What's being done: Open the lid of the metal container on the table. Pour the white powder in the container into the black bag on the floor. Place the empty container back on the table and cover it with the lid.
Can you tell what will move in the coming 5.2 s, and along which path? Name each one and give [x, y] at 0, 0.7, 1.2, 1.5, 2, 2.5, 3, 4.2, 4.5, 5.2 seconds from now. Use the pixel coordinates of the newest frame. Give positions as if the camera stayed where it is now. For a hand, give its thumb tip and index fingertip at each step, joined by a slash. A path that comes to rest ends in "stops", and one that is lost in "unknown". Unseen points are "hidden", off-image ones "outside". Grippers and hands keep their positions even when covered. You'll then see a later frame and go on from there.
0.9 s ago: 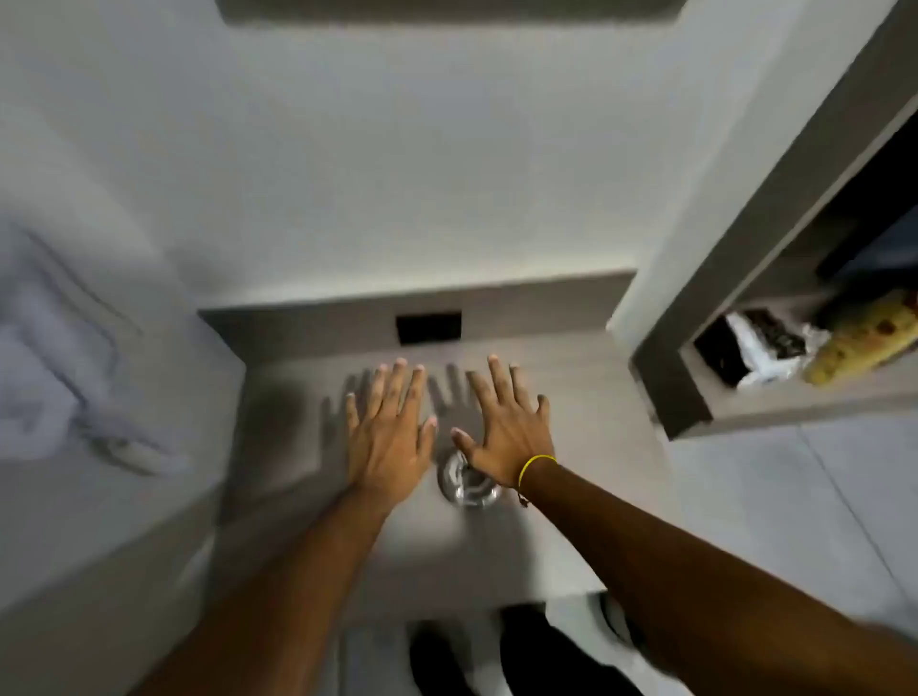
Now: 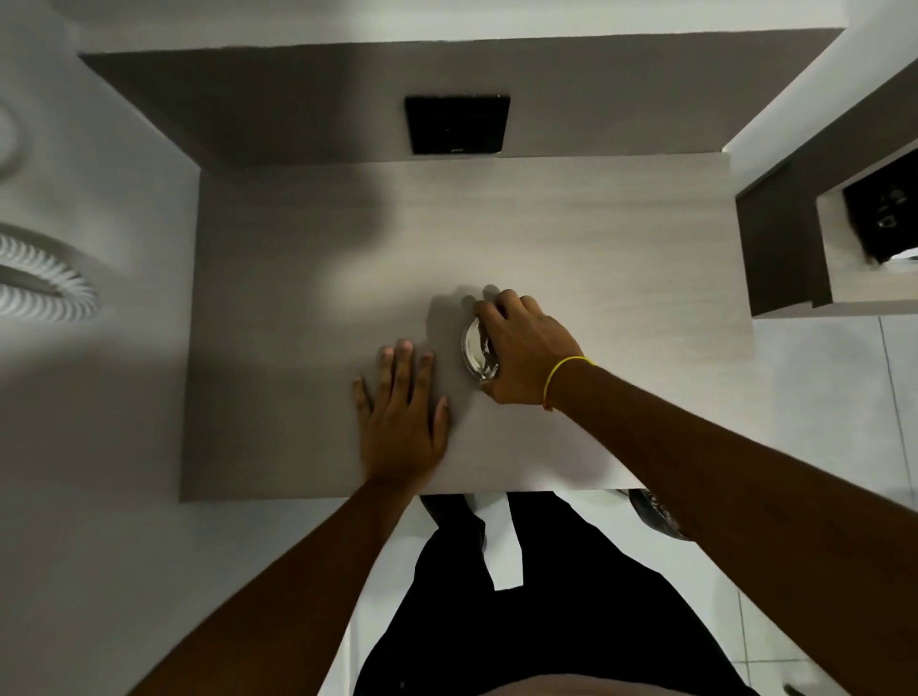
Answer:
round metal lid with a center hole: [498, 346] [585, 330] [592, 340] stops
small round metal container: [495, 348] [495, 348] [498, 348] [503, 328] [835, 364] [844, 523] [720, 493] [704, 480] [707, 480] [862, 518]
left hand: [441, 399]/[421, 353] [436, 398]/[417, 354] [440, 397]/[419, 356] [443, 336]/[428, 301] [790, 337]/[798, 288] [784, 534]/[809, 503] [685, 511]/[712, 484] [665, 513]/[692, 485] [668, 515]/[697, 487] [897, 546]/outside
right hand: [483, 394]/[479, 304] [556, 366]/[585, 293] [526, 343]/[519, 311] [540, 326]/[528, 304] [857, 406]/[891, 368] [863, 551]/[902, 528] [738, 506]/[742, 469] [717, 500]/[716, 470] [723, 493]/[724, 473] [904, 554]/[897, 529]

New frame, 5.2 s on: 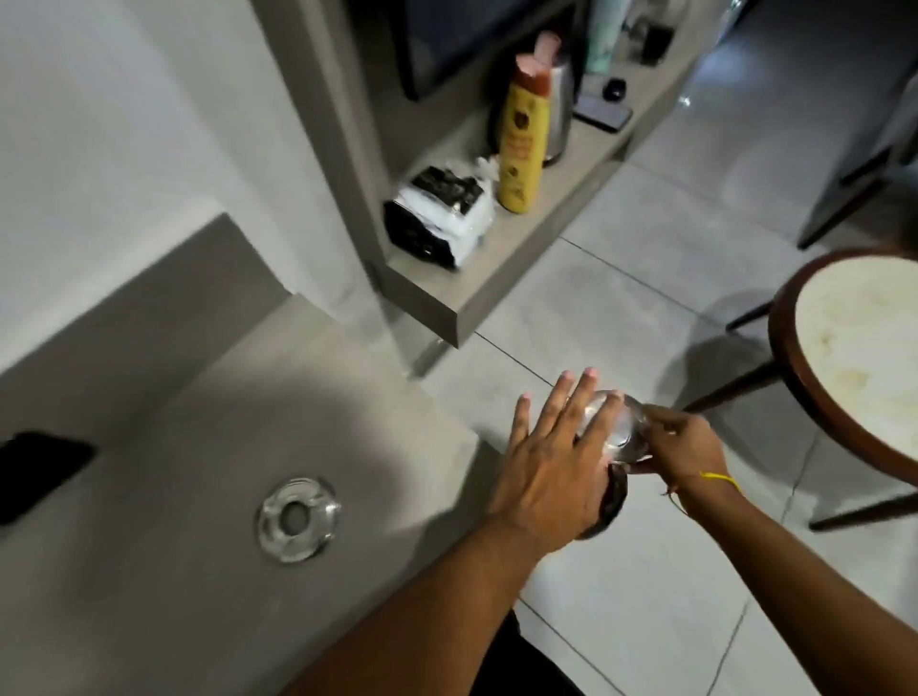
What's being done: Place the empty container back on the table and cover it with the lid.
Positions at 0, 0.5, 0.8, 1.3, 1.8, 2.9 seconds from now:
round metal lid with a center hole: [297, 519] [297, 519] [297, 519] [297, 519] [298, 520] [186, 625]
small round metal container: [614, 428] [286, 484] [227, 593] [213, 621] stops
left hand: [602, 458]/[606, 386] [187, 542]/[145, 490] outside/[94, 664] outside/[136, 675] outside/[134, 676] outside/[131, 679]
right hand: [644, 435]/[628, 418] [299, 459]/[288, 447] [219, 558]/[203, 554] [198, 587]/[195, 586] [289, 583]/[254, 529] outside/[135, 641]

